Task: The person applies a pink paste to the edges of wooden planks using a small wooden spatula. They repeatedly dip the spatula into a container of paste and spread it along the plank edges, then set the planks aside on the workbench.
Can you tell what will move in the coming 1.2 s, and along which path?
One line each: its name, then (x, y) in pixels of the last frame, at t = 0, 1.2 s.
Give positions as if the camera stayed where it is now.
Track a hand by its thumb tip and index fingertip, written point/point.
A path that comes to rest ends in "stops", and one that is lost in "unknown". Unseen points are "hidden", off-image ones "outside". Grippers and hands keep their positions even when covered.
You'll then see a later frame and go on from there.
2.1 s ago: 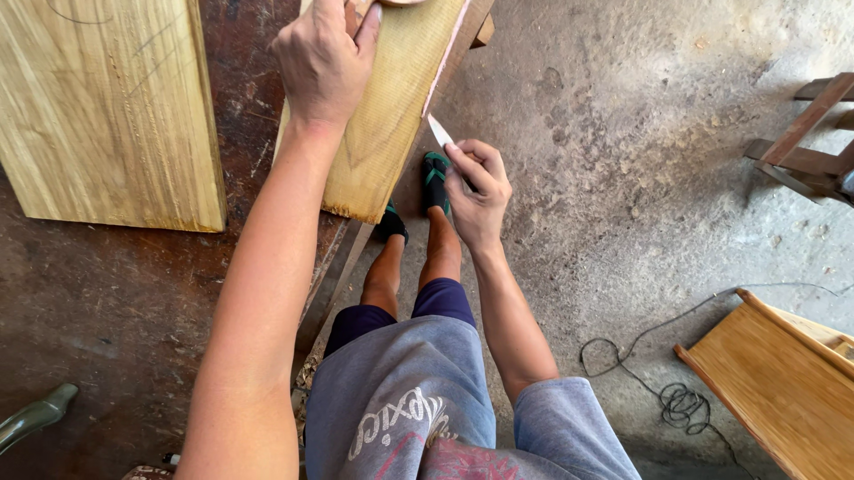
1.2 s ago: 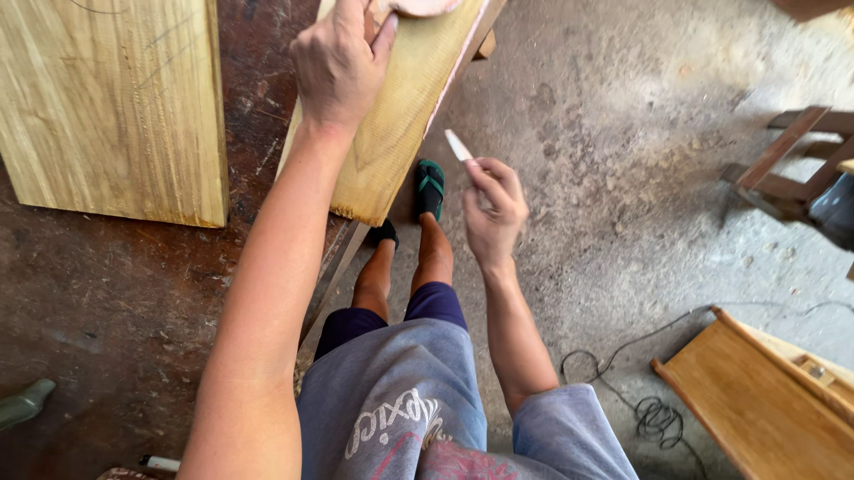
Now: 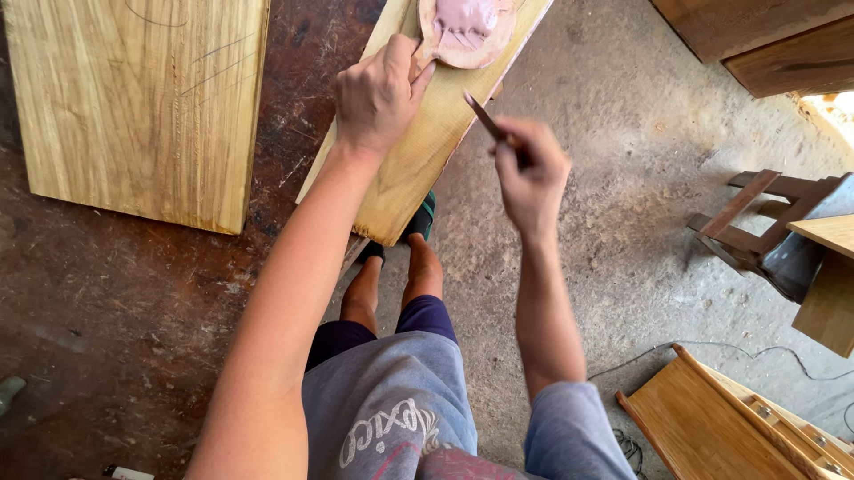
small knife-like spatula: (494, 129) (462, 175)
left hand: (434, 58)/(412, 52) (421, 42)/(400, 55)
right hand: (504, 141)/(498, 121) (468, 195)/(464, 176)

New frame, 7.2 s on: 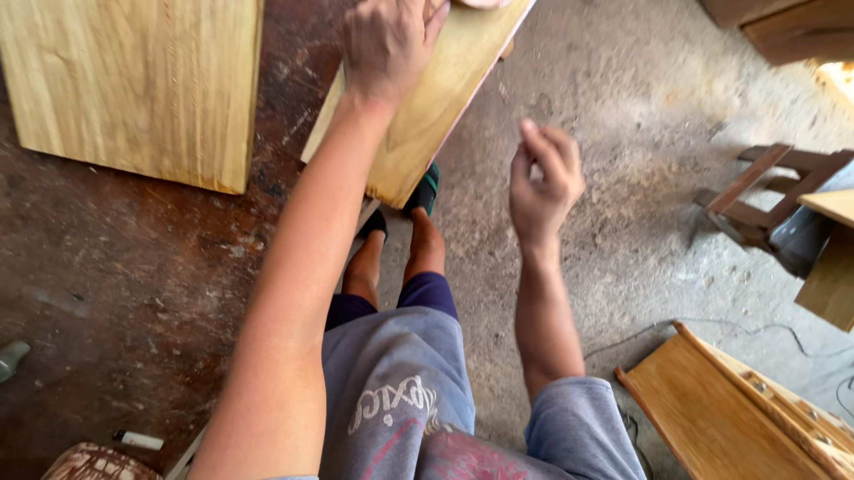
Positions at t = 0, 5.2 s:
right hand: (524, 138)/(521, 121) (428, 223)/(429, 210)

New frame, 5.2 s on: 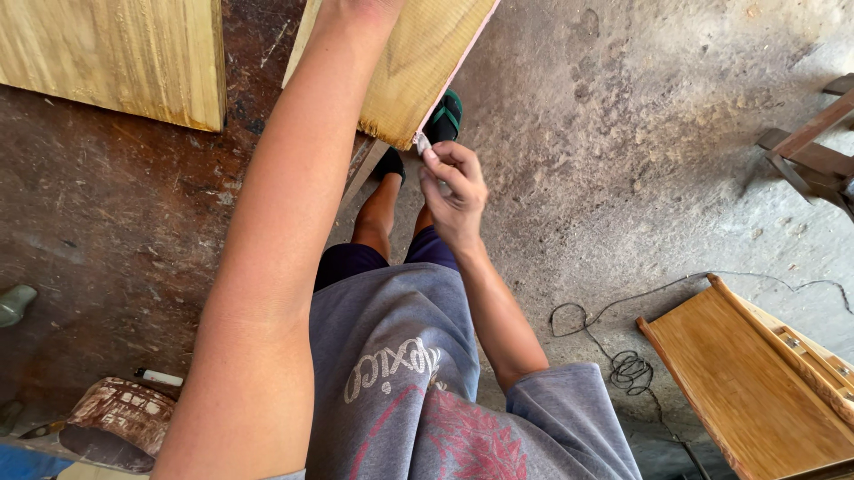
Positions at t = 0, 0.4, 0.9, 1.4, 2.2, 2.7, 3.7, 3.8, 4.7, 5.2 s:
small knife-like spatula: (430, 155) (441, 158) (450, 179) (498, 231) (339, 173) hidden (625, 119) (614, 121) outside (796, 62)
round wooden paddle with pink paste: hidden hidden hidden outside outside (48, 136) stops
narrow wooden plank: (414, 47) (414, 47) (414, 47) (414, 47) (414, 47) (414, 47) outside outside outside (517, 6)
wide wooden plank: (113, 51) (113, 51) (113, 51) (113, 51) (113, 51) (113, 51) (113, 51) (113, 51) (113, 51) outside
right hand: (426, 170)/(426, 154) (448, 184)/(448, 166) (450, 194)/(444, 174) (496, 242)/(505, 224) unknown

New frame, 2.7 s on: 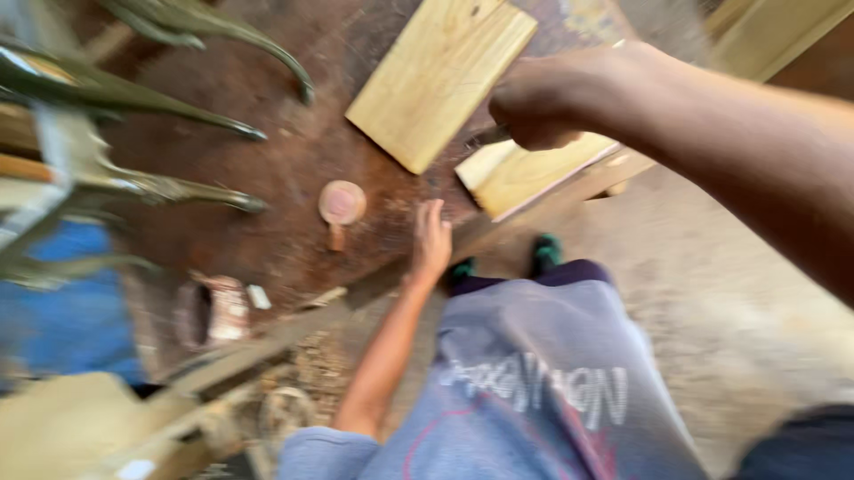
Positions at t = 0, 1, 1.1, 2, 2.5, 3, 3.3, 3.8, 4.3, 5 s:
small knife-like spatula: (494, 135) (675, 258) (668, 257) (676, 95) (747, 223) (765, 225) (839, 244) outside (814, 215) (601, 158)
narrow wooden plank: (536, 167) (560, 199) (559, 194) (548, 194) (587, 225) (593, 212) (645, 213) (663, 191) (633, 180) (495, 114)
wide wooden plank: (440, 73) (440, 73) (440, 73) (440, 73) (382, 163) (367, 138) (383, 137) (389, 176) (397, 219) (386, 306)
left hand: (443, 222)/(437, 199) (498, 216)/(470, 201) (503, 216)/(477, 203) (484, 219)/(480, 215) (428, 207)/(412, 166) (403, 186)/(375, 149) (397, 153)/(351, 125) (432, 216)/(379, 201) (447, 277)/(453, 241) (425, 355)/(432, 330)
right hand: (481, 122)/(481, 116) (671, 249)/(668, 245) (669, 249)/(668, 245) (653, 115)/(675, 100) (713, 212)/(721, 220) (738, 212)/(738, 225) (805, 217)/(810, 234) (848, 208)/(847, 226) (785, 196)/(789, 211) (577, 148)/(581, 155)

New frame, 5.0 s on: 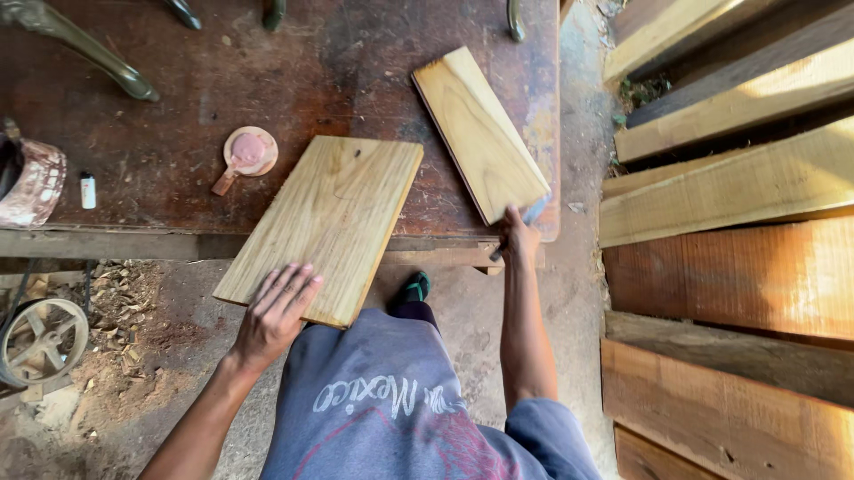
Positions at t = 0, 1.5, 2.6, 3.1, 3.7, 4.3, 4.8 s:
small knife-like spatula: (522, 224) (556, 227) (581, 237) (545, 188) (522, 203) (606, 202) (625, 212)
round wooden paddle with pink paste: (248, 153) (248, 153) (500, 107) (519, 142) (528, 153) (506, 137) (506, 139)
narrow wooden plank: (480, 133) (465, 57) stops
wide wooden plank: (328, 221) (508, 200) (498, 190) stops
left hand: (287, 299)/(315, 278) (371, 209)/(365, 176) (468, 146)/(455, 138) (475, 181)/(467, 166) (481, 186)/(472, 177) (476, 179)/(469, 164) (479, 180)/(471, 164)
right hand: (511, 205)/(509, 212) (543, 213)/(552, 198) (550, 231)/(580, 223) (546, 219)/(550, 194) (529, 227)/(529, 204) (589, 219)/(606, 208) (616, 228)/(628, 213)

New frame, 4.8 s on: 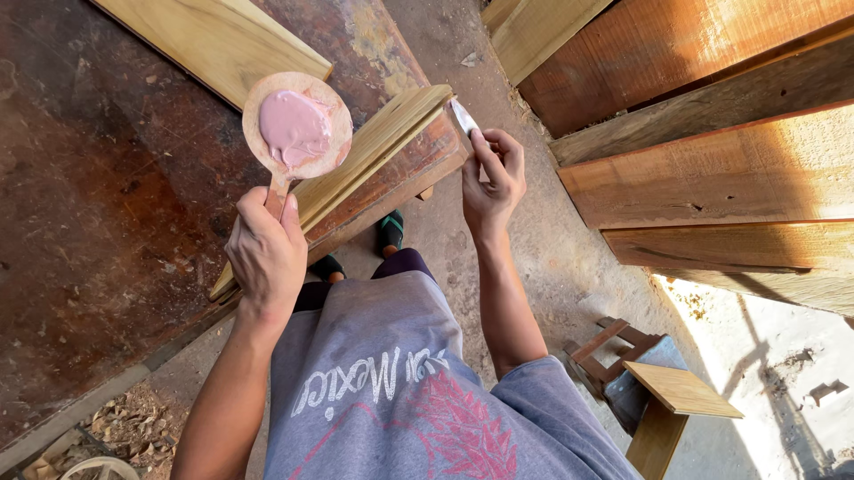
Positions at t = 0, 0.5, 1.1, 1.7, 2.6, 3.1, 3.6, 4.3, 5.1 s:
small knife-like spatula: (471, 129) (473, 121) (471, 138) (475, 120) (466, 137) (441, 150) (448, 144) (433, 147) (360, 164)
round wooden paddle with pink paste: (295, 129) (296, 129) (297, 127) (296, 126) (298, 127) (300, 124) (301, 123) (306, 120) (331, 129)
left hand: (293, 199)/(266, 193) (293, 199)/(266, 192) (294, 198)/(267, 191) (293, 196)/(266, 191) (294, 196)/(267, 190) (297, 195)/(271, 189) (295, 195)/(270, 190) (298, 193)/(273, 187) (313, 197)/(290, 192)
right hand: (474, 150)/(473, 130) (478, 147)/(477, 126) (470, 157)/(470, 139) (479, 145)/(476, 121) (468, 155)/(467, 134) (443, 171)/(441, 152) (455, 165)/(451, 145) (429, 177)/(429, 157) (386, 195)/(370, 173)

